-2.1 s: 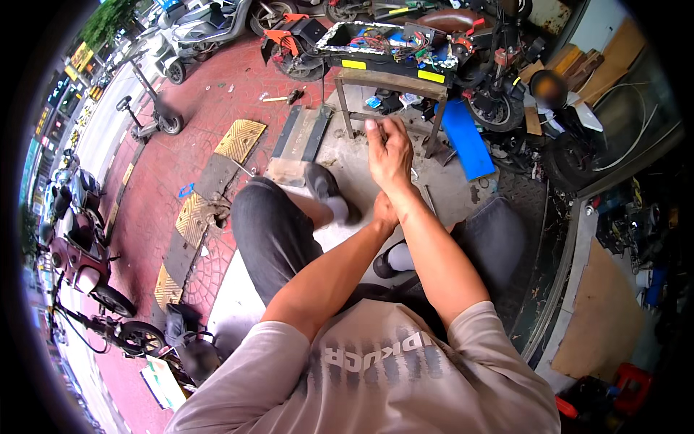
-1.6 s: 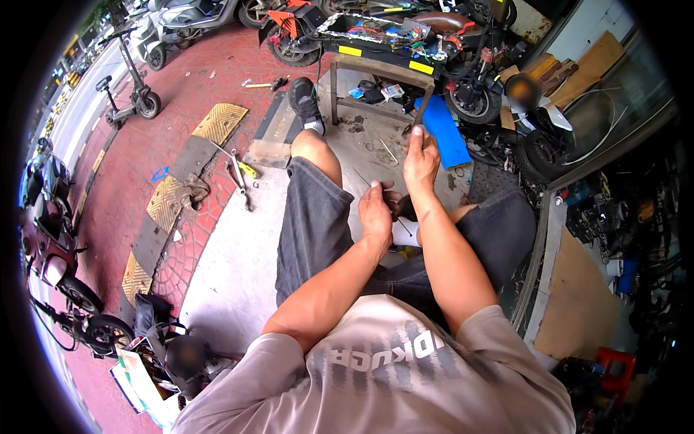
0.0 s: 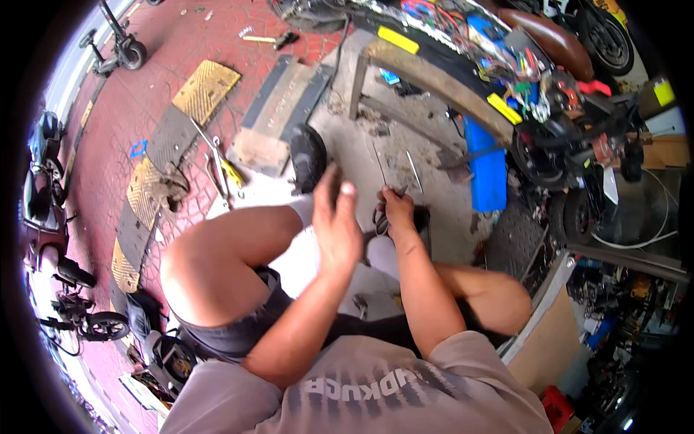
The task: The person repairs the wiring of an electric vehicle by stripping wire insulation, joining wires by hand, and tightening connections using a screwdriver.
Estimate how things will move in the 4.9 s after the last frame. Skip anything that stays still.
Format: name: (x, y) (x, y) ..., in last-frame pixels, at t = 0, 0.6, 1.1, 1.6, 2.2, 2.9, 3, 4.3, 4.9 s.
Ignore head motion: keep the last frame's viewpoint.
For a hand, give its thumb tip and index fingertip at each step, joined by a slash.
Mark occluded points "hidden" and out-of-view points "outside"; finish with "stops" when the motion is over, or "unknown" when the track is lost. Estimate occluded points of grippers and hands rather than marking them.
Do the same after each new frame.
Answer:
black cable with yellow, blue and green wire ends: (338, 56) (338, 56) (352, 82) (367, 90) (373, 70) (353, 89) (366, 91) (360, 74) hidden
left hand: (344, 184)/(334, 167) (343, 88)/(325, 73) (353, 113)/(360, 111) (365, 103)/(367, 98) (369, 70)/(371, 74) (351, 99)/(351, 98) (363, 99)/(364, 96) (352, 75)/(353, 85) (372, 79)/(380, 91)
right hand: (384, 186)/(380, 191) (397, 129)/(399, 122) (348, 96)/(342, 91) (378, 94)/(379, 84) (381, 87)/(388, 76) (363, 113)/(367, 103) (376, 109)/(380, 100) (370, 85)/(374, 72) (377, 79)/(378, 76)

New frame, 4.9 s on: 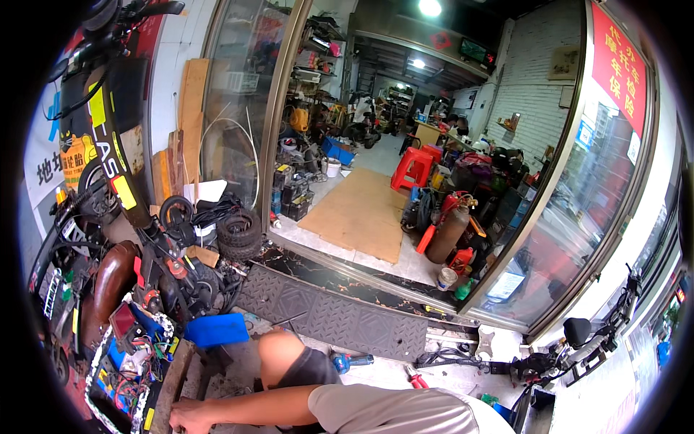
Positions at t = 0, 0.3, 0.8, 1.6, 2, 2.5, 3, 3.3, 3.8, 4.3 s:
black cable with yellow, blue and green wire ends: hidden hidden hidden hidden (189, 433) (194, 432) outside outside outside outside
left hand: outside/(193, 431) (199, 430)/(206, 427) outside/(187, 431) outside outside outside/(196, 433) outside outside outside outside
right hand: outside/(183, 433) outside outside (183, 432)/(187, 427) (198, 430)/(206, 420) (197, 431)/(197, 421) outside outside outside (166, 426)/(156, 414)

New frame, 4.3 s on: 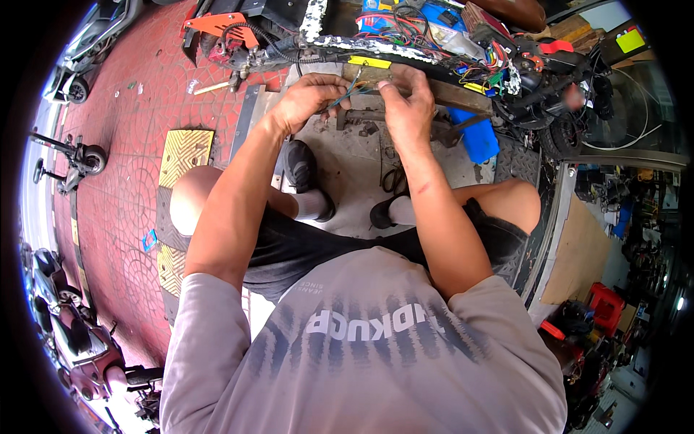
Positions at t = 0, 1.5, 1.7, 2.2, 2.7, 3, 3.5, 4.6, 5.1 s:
black cable with yellow, blue and green wire ends: (343, 98) (344, 115) (344, 114) (344, 121) (354, 122) (354, 125) (357, 127) (349, 120) (348, 125)
left hand: (342, 90)/(350, 91) (340, 93)/(346, 97) (343, 105)/(351, 105) (342, 114)/(352, 113) (340, 117)/(346, 118) (342, 118)/(347, 118) (345, 118)/(346, 113) (347, 108)/(350, 106) (345, 116)/(346, 117)
right hand: (379, 84)/(391, 70) (377, 116)/(388, 106) (379, 112)/(389, 104) (379, 125)/(382, 117) (390, 119)/(393, 114) (383, 134)/(386, 132) (382, 112)/(381, 106) (378, 123)/(383, 125) (371, 120)/(366, 123)

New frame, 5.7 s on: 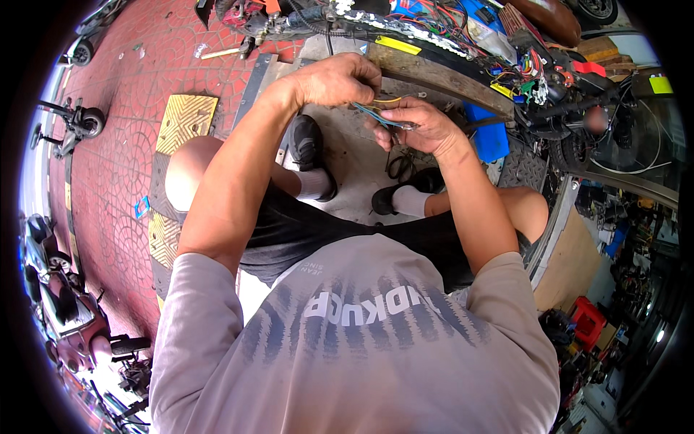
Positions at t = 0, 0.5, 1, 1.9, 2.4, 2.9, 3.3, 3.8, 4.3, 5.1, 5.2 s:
black cable with yellow, blue and green wire ends: (365, 110) (367, 98) (373, 93) (372, 99) (383, 106) (389, 89) (370, 73) (351, 79) (354, 82) (357, 75) (356, 76)
left hand: (368, 99)/(365, 100) (373, 88)/(374, 91) (381, 81)/(382, 83) (376, 89)/(382, 88) (395, 101)/(382, 98) (385, 93)/(375, 93) (373, 74)/(371, 85) (333, 25)/(341, 32) (345, 33)/(355, 42) (339, 28)/(347, 32) (338, 29)/(347, 32)
right hand: (385, 112)/(370, 124) (389, 104)/(370, 110) (373, 127)/(366, 124) (423, 62)/(411, 67) (416, 118)/(422, 114) (411, 83)/(402, 86) (377, 56)/(376, 59) (366, 50)/(366, 54) (372, 39)/(374, 38) stops

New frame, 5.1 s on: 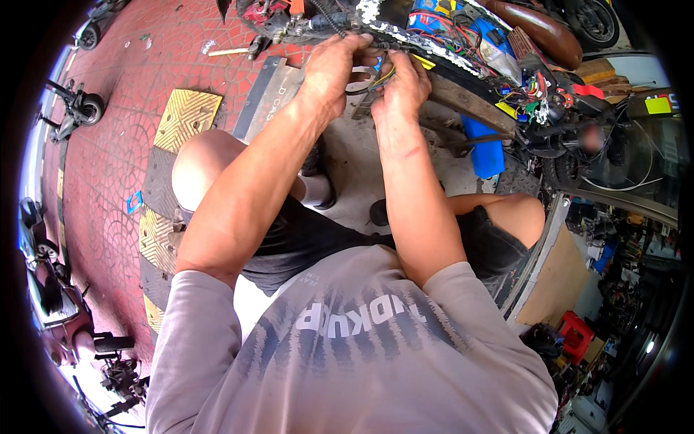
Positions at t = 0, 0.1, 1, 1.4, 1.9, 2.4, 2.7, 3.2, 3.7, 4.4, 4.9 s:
black cable with yellow, blue and green wire ends: (373, 85) (372, 86) (382, 86) (381, 89) (391, 76) (393, 79) hidden hidden hidden hidden hidden
black corrugated cable sleeve: (331, 22) (331, 22) (331, 22) (330, 26) (332, 25) (310, 37) (311, 38) (329, 17) (330, 10) (329, 16) (335, 10)
left hand: (361, 37)/(368, 41) (360, 37)/(368, 42) (397, 60)/(399, 67) (390, 58)/(395, 66) (384, 61)/(391, 64) (377, 83)/(375, 70) (369, 82)/(374, 70) (367, 70)/(373, 74) (374, 71)/(382, 71) (384, 77)/(391, 73) (378, 65)/(383, 67)
right hand: (394, 50)/(395, 50) (392, 52)/(395, 51) (401, 53)/(403, 53) (409, 65)/(410, 59) (404, 78)/(405, 64) (407, 78)/(405, 54) (400, 72)/(397, 34) (355, 76)/(360, 49) (383, 75)/(387, 61) (390, 66)/(388, 56) (381, 73)/(386, 60)

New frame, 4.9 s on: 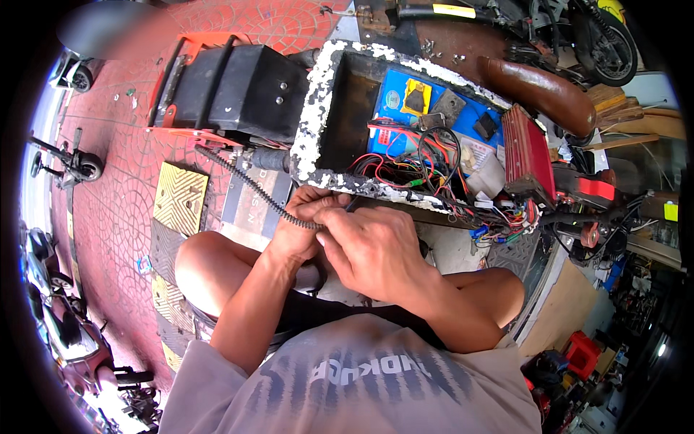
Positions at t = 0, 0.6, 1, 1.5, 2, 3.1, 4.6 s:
black cable with yellow, blue and green wire ends: hidden hidden hidden hidden hidden (357, 218) (330, 226)
black corrugated cable sleeve: (257, 189) (262, 194) (262, 196) (264, 195) (263, 197) (261, 167) (266, 179)
left hand: (337, 197)/(343, 197) (347, 191)/(352, 193) (345, 189)/(354, 193) (345, 192)/(353, 184) (341, 214)/(353, 201) (346, 190)/(349, 191) (318, 215)/(318, 200)
right hand: (329, 240)/(333, 224) (329, 232)/(330, 216) (330, 229)/(329, 214) (331, 224)/(331, 212) (332, 232)/(325, 212) (394, 200)/(386, 195) (351, 195)/(360, 204)

